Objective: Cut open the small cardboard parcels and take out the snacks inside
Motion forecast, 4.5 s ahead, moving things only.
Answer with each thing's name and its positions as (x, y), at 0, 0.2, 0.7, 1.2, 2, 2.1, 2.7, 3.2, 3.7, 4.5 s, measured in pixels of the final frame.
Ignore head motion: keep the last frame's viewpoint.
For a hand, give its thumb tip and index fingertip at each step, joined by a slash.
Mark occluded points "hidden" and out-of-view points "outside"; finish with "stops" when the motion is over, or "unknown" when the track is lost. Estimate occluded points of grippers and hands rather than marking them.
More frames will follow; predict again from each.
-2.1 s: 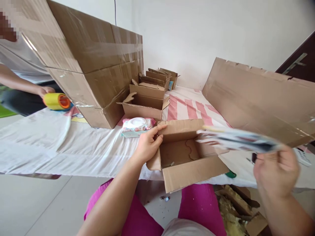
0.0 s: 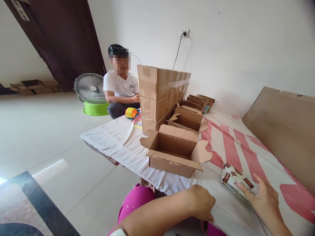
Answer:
stack of Super Meal snack packets: (238, 182) (235, 180) (226, 182) (227, 183) (221, 168) (221, 168) (225, 168) (227, 162) (229, 158) (231, 166)
left hand: (216, 225)/(212, 206) (213, 206)/(207, 193) (218, 186)/(211, 171) (221, 186)/(209, 179) (216, 177)/(207, 171) (214, 175)/(205, 170) (212, 171)/(208, 170) (216, 157)/(211, 156) (218, 158)/(212, 153) (214, 154)/(211, 152)
right hand: (239, 183)/(250, 174) (235, 189)/(243, 177) (234, 188)/(234, 177) (237, 190)/(240, 187) (230, 170)/(232, 170) (230, 170)/(232, 169) (232, 172)/(234, 168) (232, 169)/(235, 166) (235, 169)/(238, 165) (241, 172)/(242, 167)

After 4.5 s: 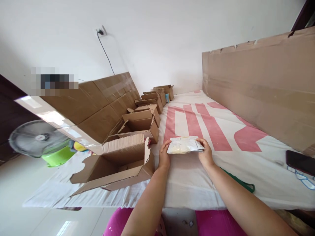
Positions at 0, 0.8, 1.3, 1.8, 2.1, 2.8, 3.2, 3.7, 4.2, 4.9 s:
stack of Super Meal snack packets: (185, 145) (185, 147) (183, 146) (183, 146) (182, 146) (183, 149) (183, 151) (184, 152) (184, 152) (189, 162)
left hand: (169, 143)/(169, 140) (177, 149)/(171, 138) (176, 147)/(172, 141) (177, 147)/(173, 142) (175, 147)/(167, 138) (183, 151)/(184, 151) (181, 152)/(175, 148) (173, 148)/(172, 148) (172, 146)/(167, 145) (177, 157)/(170, 151)
right hand: (195, 146)/(197, 140) (195, 142)/(199, 137) (190, 147)/(194, 143) (188, 148)/(192, 143) (189, 148)/(192, 146) (186, 151)/(187, 148) (190, 154)/(188, 146) (200, 147)/(197, 141) (194, 146)/(195, 144) (193, 144)/(194, 145)

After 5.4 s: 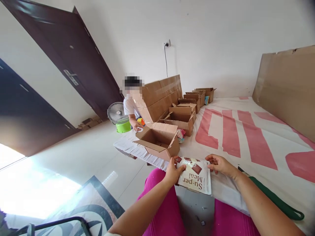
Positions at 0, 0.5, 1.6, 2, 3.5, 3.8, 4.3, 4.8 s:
small open cardboard box: (159, 140) (159, 140) (196, 145) (211, 155) (214, 161) (210, 159) (216, 164) (212, 175)
stack of Super Meal snack packets: (194, 175) (166, 182) (161, 170) (161, 154) (164, 153) stops
left hand: (185, 166)/(179, 159) (158, 169)/(154, 161) (150, 161)/(149, 154) (154, 149)/(150, 146) (194, 139)/(194, 136) (186, 138)/(186, 136) (184, 159)/(187, 162) (188, 190)/(189, 185)
right hand: (207, 165)/(206, 160) (205, 164)/(205, 160) (212, 136)/(221, 147) (229, 141)/(240, 151) (203, 134)/(202, 138) (242, 123)/(244, 122) (270, 142)/(264, 140) (240, 160)/(244, 161)

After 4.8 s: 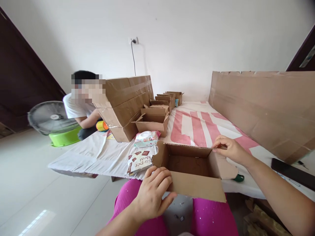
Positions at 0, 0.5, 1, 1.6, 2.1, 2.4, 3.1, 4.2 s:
small open cardboard box: (191, 168) (191, 177) (191, 175) (189, 172) (189, 172) (189, 172) (192, 173) (192, 175)
left hand: (174, 189)/(174, 184) (184, 177)/(175, 154) (185, 174)/(177, 153) (185, 172)/(179, 152) (185, 172)/(178, 152) (185, 172)/(178, 152) (187, 174)/(180, 155) (187, 175)/(180, 155)
right hand: (211, 149)/(213, 149) (218, 156)/(215, 161) (197, 157)/(193, 151) (189, 151)/(190, 154) (192, 153)/(190, 154) (195, 154)/(195, 161) (206, 160)/(207, 163) (213, 158)/(219, 159)

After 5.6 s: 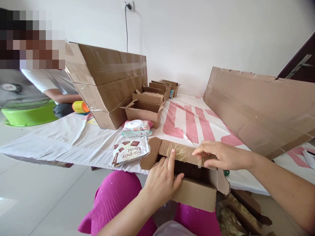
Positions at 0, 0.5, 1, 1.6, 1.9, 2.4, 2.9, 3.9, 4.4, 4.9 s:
small open cardboard box: (186, 172) (186, 173) (180, 163) (185, 167) (184, 170) (185, 172) (184, 173) (192, 155) (193, 155) (195, 148)
left hand: (180, 171)/(176, 149) (178, 170)/(175, 148) (176, 164)/(169, 144) (179, 162)/(174, 151) (177, 163)/(172, 155) (179, 168)/(174, 161) (177, 169)/(172, 160) (178, 178)/(191, 167) (177, 175)/(187, 169) (135, 163)/(130, 141)
right hand: (205, 163)/(194, 158) (208, 156)/(209, 163) (224, 144)/(229, 145) (224, 147)/(214, 147) (214, 154)/(206, 154) (196, 150)/(192, 150) (191, 167)/(184, 160) (202, 128)/(203, 130) (228, 144)/(221, 143) (205, 171)/(206, 169)

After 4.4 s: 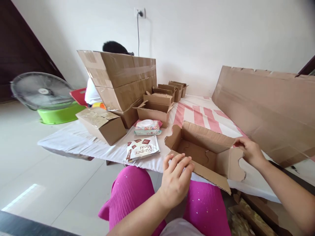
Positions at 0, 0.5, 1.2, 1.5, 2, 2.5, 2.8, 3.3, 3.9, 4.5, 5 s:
small open cardboard box: (203, 155) (204, 148) (188, 138) (186, 137) (188, 137) (148, 131) (144, 129) (144, 130) (145, 126) (148, 122) (151, 118)
stack of Super Meal snack packets: (143, 147) (145, 147) (162, 173) (181, 156) (182, 158) (145, 156) (141, 150) (142, 149) (142, 142) (146, 137) (150, 133)
left hand: (187, 173)/(197, 168) (147, 159)/(142, 139) (153, 180)/(154, 164) (175, 149)/(164, 140) (174, 159)/(163, 142) (137, 158)/(120, 147) (135, 154)/(122, 149) (142, 157)/(126, 143) (141, 150)/(126, 131) (145, 145)/(131, 127) (149, 140)/(134, 125)
right hand: (240, 145)/(233, 144) (215, 171)/(216, 170) (205, 157)/(205, 160) (202, 160)/(202, 161) (196, 167)/(203, 154) (167, 156)/(169, 143) (165, 157)/(163, 149) (165, 156)/(163, 156) stops

